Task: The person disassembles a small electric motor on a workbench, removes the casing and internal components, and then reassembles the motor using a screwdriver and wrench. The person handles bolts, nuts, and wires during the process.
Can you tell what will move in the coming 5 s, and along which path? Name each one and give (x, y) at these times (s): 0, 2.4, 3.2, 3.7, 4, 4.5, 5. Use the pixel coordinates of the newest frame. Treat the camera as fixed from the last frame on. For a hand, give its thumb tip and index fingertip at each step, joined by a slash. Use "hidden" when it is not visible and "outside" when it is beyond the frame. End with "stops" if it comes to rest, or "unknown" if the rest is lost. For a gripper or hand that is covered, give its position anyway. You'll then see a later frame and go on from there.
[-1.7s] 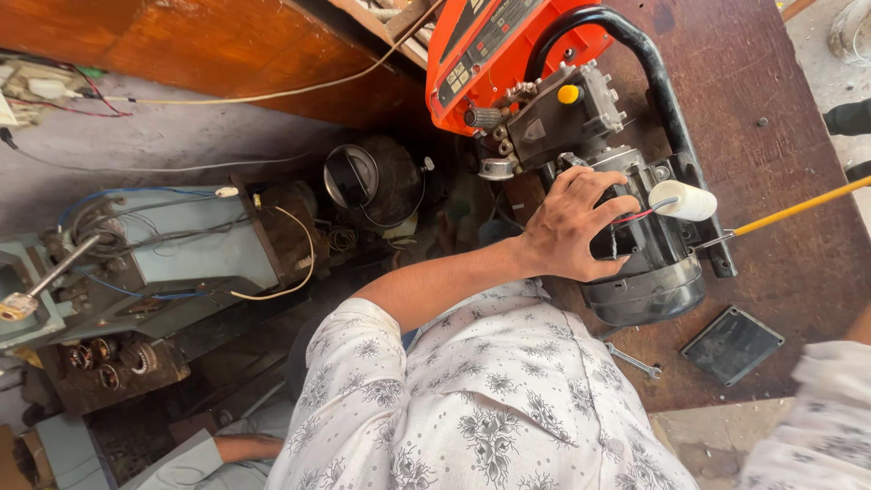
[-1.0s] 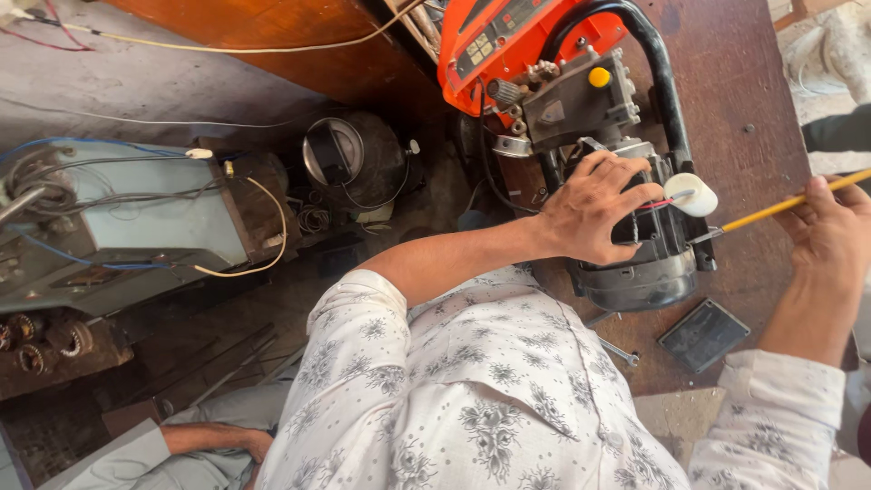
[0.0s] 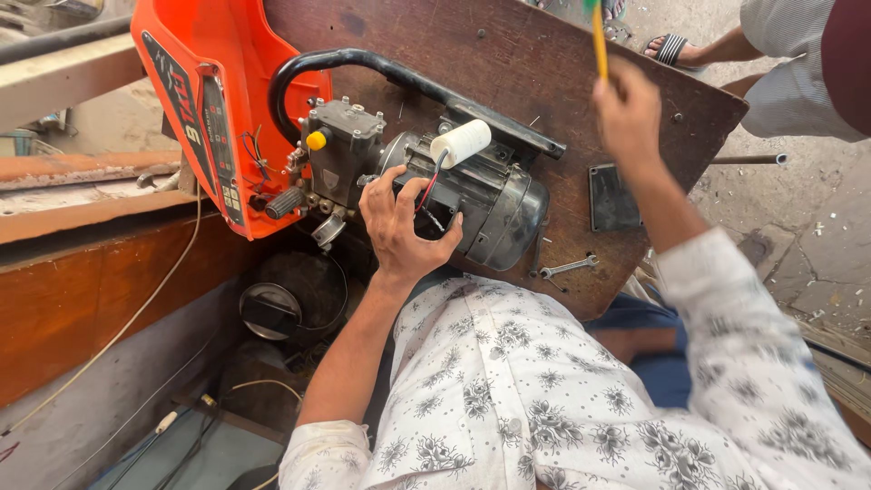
screwdriver with green handle and yellow shaft: (600, 48) (528, 65) stops
electric motor with pump head: (415, 184) (418, 114) (422, 113) (422, 113) (422, 113) (422, 113) (415, 103)
black power cord: hidden hidden (323, 242) (428, 169) (442, 165) (452, 171) (407, 172)
left hand: (458, 216)/(425, 181) (495, 174)/(464, 115) (386, 211)/(378, 202) (416, 182)/(418, 182) (432, 168)/(437, 165) (439, 180)/(443, 182) (366, 163)/(310, 130)
right hand: (597, 89)/(602, 69) (495, 145)/(506, 140) (540, 178)/(544, 167) (511, 201)/(521, 202) (465, 212)/(473, 211) (448, 160)/(476, 122) (447, 169)/(452, 65)

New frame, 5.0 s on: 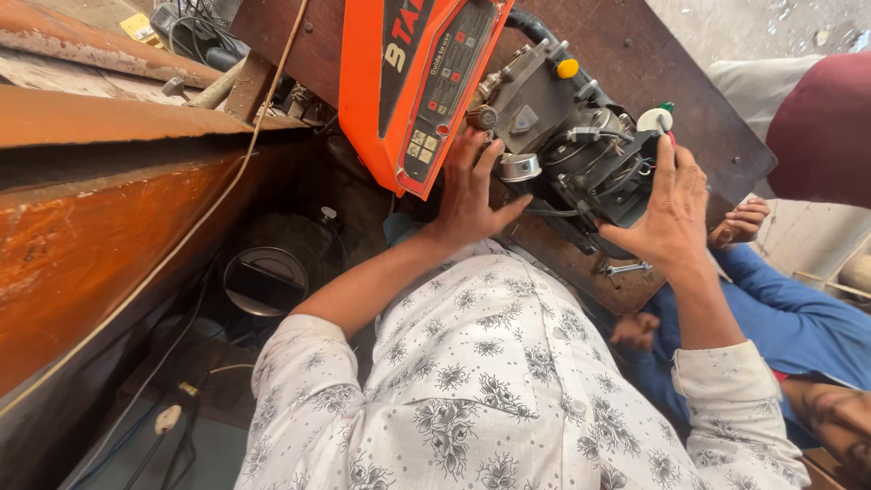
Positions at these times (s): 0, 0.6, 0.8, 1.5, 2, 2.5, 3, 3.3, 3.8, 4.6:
electric motor with pump head: (578, 147) (595, 142) (590, 149) (601, 147) (639, 186) (644, 235) (655, 269) (652, 269) (659, 275) (644, 278)
left hand: (522, 197)/(494, 152) (529, 162)/(508, 93) (516, 112)/(505, 116) (537, 110)/(528, 131) (585, 151)/(566, 182) (612, 225)/(587, 250) (662, 249)/(634, 263) (672, 244)/(645, 256) (700, 216)/(673, 232) (663, 248)/(637, 247)
right hand: (602, 226)/(669, 136) (614, 227)/(662, 156) (613, 230)/(657, 164) (631, 231)/(674, 165) (653, 276)/(716, 214) (648, 331)/(722, 292) (629, 350)/(698, 326) (624, 349)/(694, 331) (627, 353)/(698, 330) (622, 350)/(698, 324)

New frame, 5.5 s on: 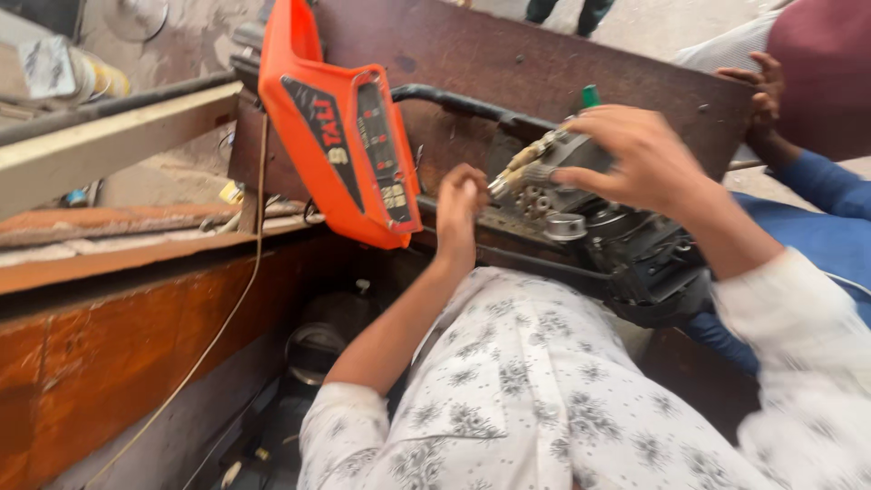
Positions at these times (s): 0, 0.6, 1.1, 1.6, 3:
electric motor with pump head: (612, 225) (598, 206) (621, 221) (634, 198) (630, 198)
black tube frame with orange cover: (367, 143) (357, 108) (370, 136) (347, 160) (367, 117)
left hand: (466, 189)/(469, 176) (495, 70)/(496, 76) (508, 100)/(503, 109) (442, 83)/(433, 104) (587, 256)/(560, 233)
right hand: (564, 179)/(570, 131) (554, 180)/(521, 122) (565, 186)/(553, 157) (589, 143)/(577, 117) (692, 250)/(683, 233)

